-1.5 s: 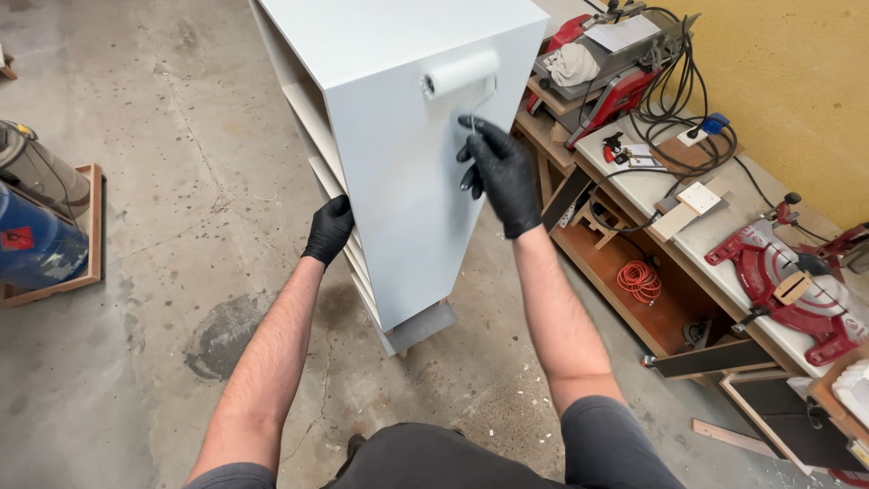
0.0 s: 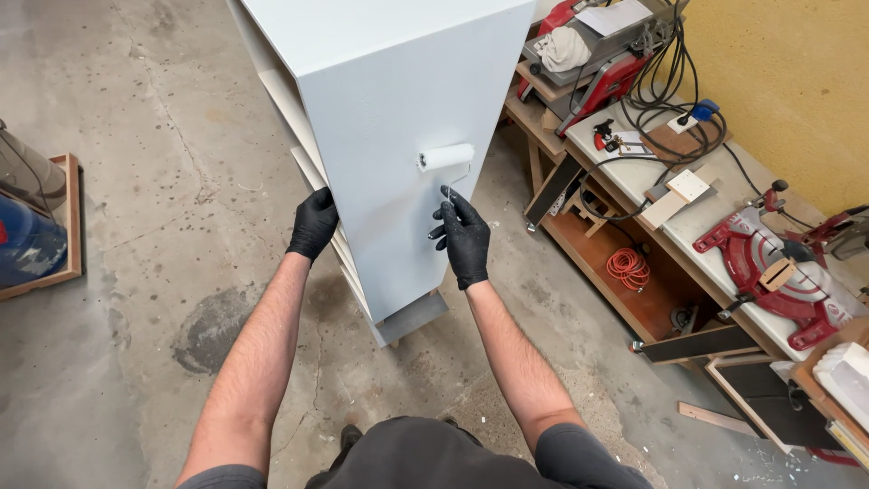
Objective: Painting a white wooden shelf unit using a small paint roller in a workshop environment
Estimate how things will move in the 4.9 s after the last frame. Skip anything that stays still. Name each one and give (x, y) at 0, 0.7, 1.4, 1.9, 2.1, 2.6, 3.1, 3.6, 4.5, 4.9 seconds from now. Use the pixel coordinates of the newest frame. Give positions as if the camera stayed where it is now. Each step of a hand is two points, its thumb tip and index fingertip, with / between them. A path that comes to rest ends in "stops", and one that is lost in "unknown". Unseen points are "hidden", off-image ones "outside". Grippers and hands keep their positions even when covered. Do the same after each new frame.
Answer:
small white paint roller: (447, 159) (468, 156) (462, 148) (455, 152) (496, 34) (506, 79) (497, 105) (518, 37) (474, 174) (518, 38)
right hand: (446, 203)/(446, 189) (480, 193)/(477, 180) (474, 186)/(466, 176) (459, 192)/(453, 180) (505, 97)/(497, 83) (504, 132)/(499, 119) (501, 149)/(496, 136) (527, 90)/(519, 80) (480, 207)/(472, 198) (525, 100)/(513, 81)

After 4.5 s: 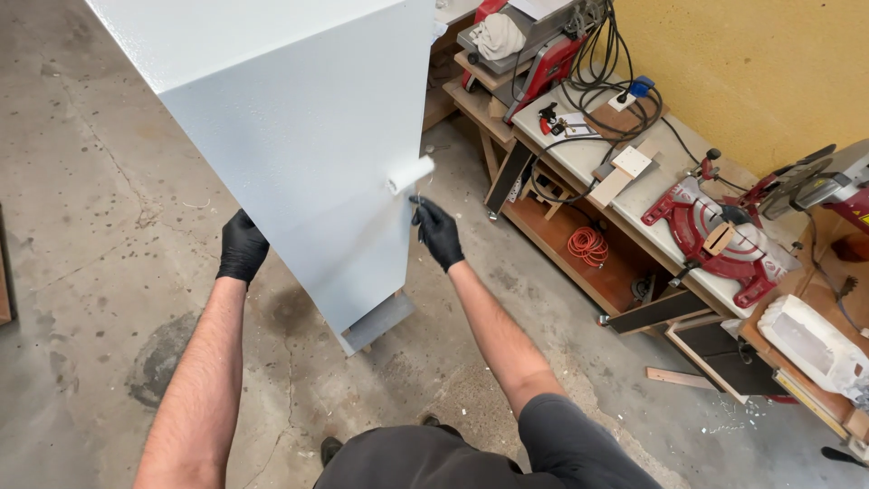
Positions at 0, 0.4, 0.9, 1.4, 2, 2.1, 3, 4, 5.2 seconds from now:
small white paint roller: (411, 175) (423, 33) (396, 204) (375, 225) (354, 241) (356, 212) (318, 247) (261, 180) (322, 139)
right hand: (421, 208)/(412, 199) (439, 98)/(426, 79) (410, 230)/(406, 221) (384, 253)/(379, 243) (362, 270)/(357, 260) (364, 246)/(360, 237) (326, 279)/(322, 271) (286, 234)/(276, 219) (336, 192)/(332, 179)

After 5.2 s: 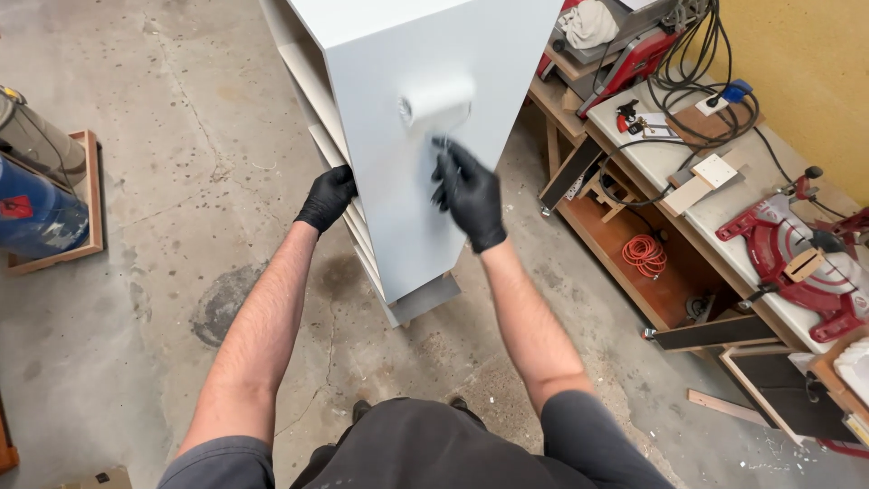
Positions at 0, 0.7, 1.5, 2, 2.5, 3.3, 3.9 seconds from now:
small white paint roller: (439, 101) (483, 118) (543, 14) (480, 193) (490, 182) (478, 215) (488, 188)
left hand: (366, 182)/(364, 175) (361, 184)/(359, 175) (355, 181)/(361, 183) (361, 185)/(358, 180) (365, 187)/(362, 183) (369, 193)/(366, 190) (369, 196)/(367, 193)
right hand: (444, 154)/(439, 142) (484, 161)/(478, 152) (545, 82)/(538, 64) (484, 219)/(478, 213) (497, 209)/(490, 204) (487, 235)/(480, 233) (496, 215)/(487, 210)

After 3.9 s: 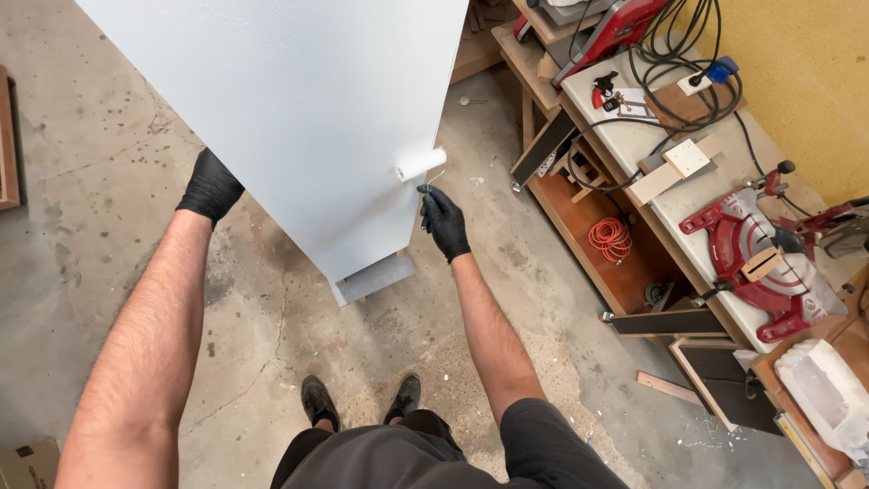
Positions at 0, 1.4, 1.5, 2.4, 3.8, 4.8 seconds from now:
small white paint roller: (421, 164) (423, 217) (427, 240) (86, 127) outside outside
left hand: (266, 169)/(267, 164) (232, 147)/(239, 149) (185, 164)/(198, 166) (26, 145)/(39, 151) outside outside
right hand: (428, 196)/(420, 189) (418, 244)/(414, 238) (422, 268)/(419, 262) (75, 158)/(69, 158) outside outside

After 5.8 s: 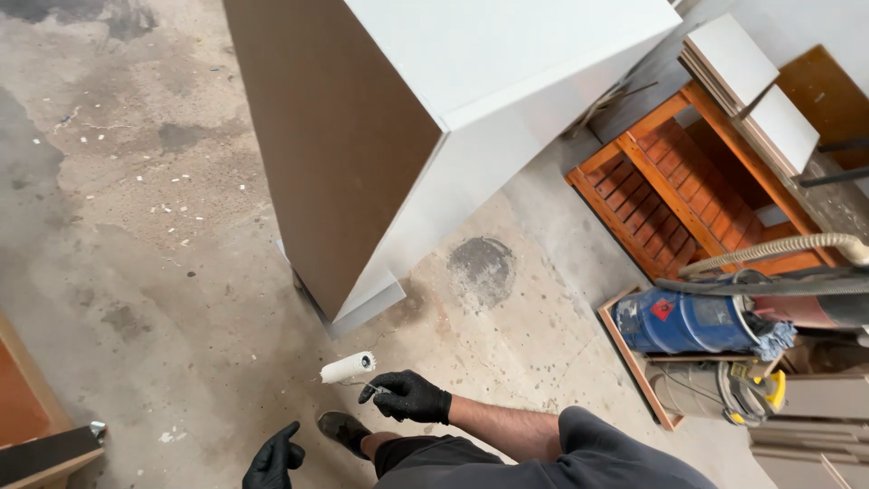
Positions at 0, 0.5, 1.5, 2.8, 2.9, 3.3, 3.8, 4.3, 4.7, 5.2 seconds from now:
small white paint roller: (348, 368) (193, 461) outside outside outside outside outside outside outside outside
left hand: (278, 434)/(293, 425) outside outside outside outside outside outside outside outside outside
right hand: (373, 396)/(363, 401) (239, 480)/(231, 474) outside outside outside outside outside outside outside outside

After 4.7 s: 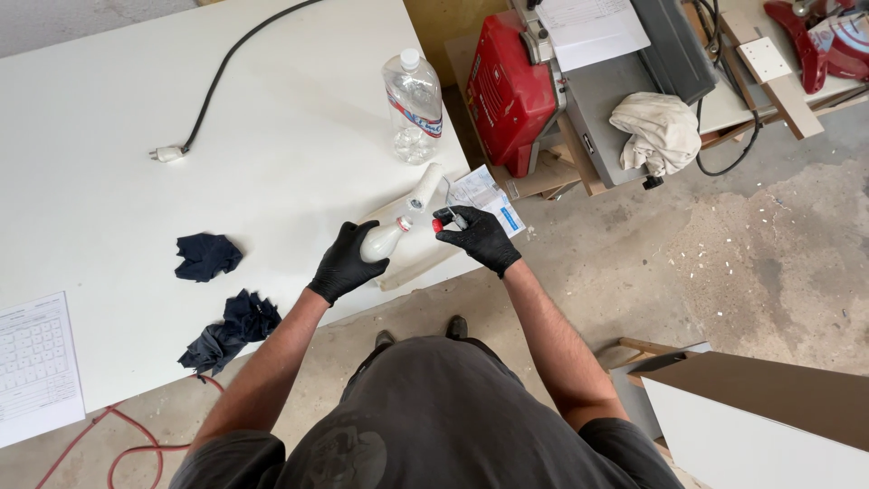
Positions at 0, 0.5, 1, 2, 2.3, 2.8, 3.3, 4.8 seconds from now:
small white paint roller: (425, 187) (386, 190) (448, 181) (410, 235) (402, 233) (414, 238) (412, 233) outside
small plastic bottle of white liquid: (383, 240) (393, 237) (351, 183) (358, 181) (358, 181) (358, 181) (358, 181) hidden
red bottle cap: (439, 225) (416, 217) (352, 164) (354, 161) (354, 161) (354, 161) (354, 161) hidden
left hand: (388, 266)/(377, 225) (397, 260)/(386, 224) (371, 199)/(345, 158) (362, 219)/(336, 194) (373, 262)/(361, 258) (373, 263)/(361, 264) (376, 260)/(367, 263) outside
right hand: (434, 236)/(436, 216) (416, 229)/(418, 212) (462, 226)/(464, 215) (424, 256)/(419, 246) (417, 255)/(411, 244) (427, 255)/(425, 244) (426, 249)/(424, 241) outside

